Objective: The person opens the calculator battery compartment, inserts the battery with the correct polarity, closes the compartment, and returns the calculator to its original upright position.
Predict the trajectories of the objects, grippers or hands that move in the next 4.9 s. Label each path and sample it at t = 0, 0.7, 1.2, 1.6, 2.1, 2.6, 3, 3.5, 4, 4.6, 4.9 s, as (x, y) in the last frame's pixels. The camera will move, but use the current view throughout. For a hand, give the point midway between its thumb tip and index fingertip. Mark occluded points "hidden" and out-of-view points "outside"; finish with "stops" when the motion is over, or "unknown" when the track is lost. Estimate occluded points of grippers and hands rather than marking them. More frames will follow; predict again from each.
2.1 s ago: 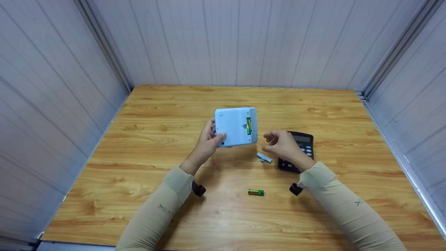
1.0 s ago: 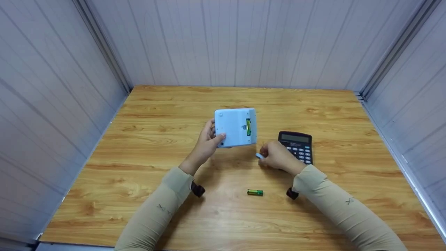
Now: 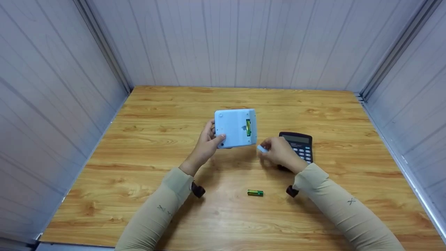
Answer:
light blue calculator: (236, 128) (237, 128) (238, 129) (239, 130) (241, 131) stops
light blue battery cover: (262, 149) (266, 132) (265, 129) (262, 129) (259, 129) stops
left hand: (222, 125) (223, 125) (224, 126) (225, 126) (227, 127) stops
right hand: (258, 150) (262, 132) (260, 129) (257, 129) (254, 128) (255, 128) (256, 127) (255, 129) (256, 130) (258, 128) (259, 126)

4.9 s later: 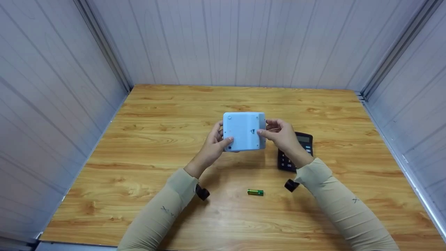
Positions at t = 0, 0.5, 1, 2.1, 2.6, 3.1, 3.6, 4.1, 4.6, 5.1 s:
left hand: (230, 127) (230, 127) (231, 126) (230, 127) (236, 134) (241, 140) (243, 144) (243, 143) (236, 127) (225, 115)

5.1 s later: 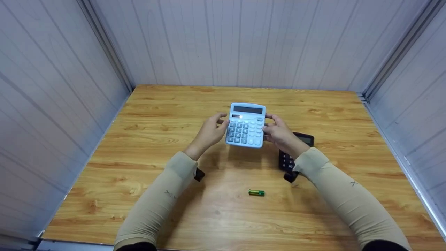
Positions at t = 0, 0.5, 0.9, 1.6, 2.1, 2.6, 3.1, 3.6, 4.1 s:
light blue calculator: (245, 125) (239, 127) (235, 130) (231, 135) (228, 140) stops
left hand: (226, 116) (223, 120) (219, 124) (214, 131) (211, 135) (211, 136) (210, 136) (213, 123) (230, 124)
right hand: (260, 120) (253, 120) (248, 124) (244, 131) (241, 135) (240, 136) (240, 136) (250, 126) (264, 122)

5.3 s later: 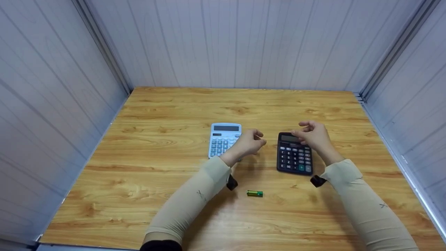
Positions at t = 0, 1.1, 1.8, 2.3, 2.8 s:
black calculator: (294, 153) (295, 154) (294, 154) (291, 147) (288, 140)
left hand: (262, 137) (274, 147) (275, 158) (271, 150) (270, 140)
right hand: (293, 127) (310, 140) (307, 143) (305, 140) (303, 135)

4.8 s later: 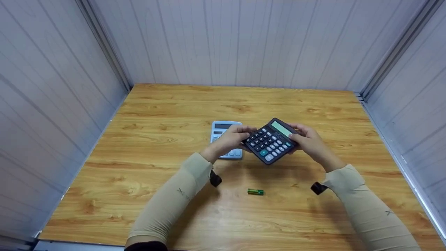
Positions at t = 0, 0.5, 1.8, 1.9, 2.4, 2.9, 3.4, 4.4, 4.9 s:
black calculator: (271, 141) (275, 141) (275, 144) (273, 143) (265, 134) (262, 131) stops
left hand: (251, 130) (262, 136) (263, 143) (262, 142) (256, 132) (252, 127) stops
right hand: (284, 129) (287, 131) (280, 135) (281, 132) (285, 124) (277, 123) (275, 123) stops

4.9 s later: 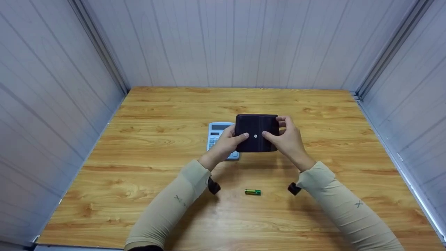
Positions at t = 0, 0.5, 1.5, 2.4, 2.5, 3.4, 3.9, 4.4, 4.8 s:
black calculator: (257, 133) (254, 132) (253, 131) (251, 131) (250, 131) (249, 130) (248, 129) stops
black battery cover: (270, 132) (267, 131) (267, 131) (268, 128) (271, 128) (283, 128) (286, 129) (289, 132) (292, 134)
left hand: (248, 128) (246, 128) (244, 127) (242, 126) (240, 126) (239, 126) (238, 125) stops
right hand: (267, 124) (267, 125) (263, 130) (264, 127) (266, 126) (278, 127) (281, 128) (283, 130) (286, 133)

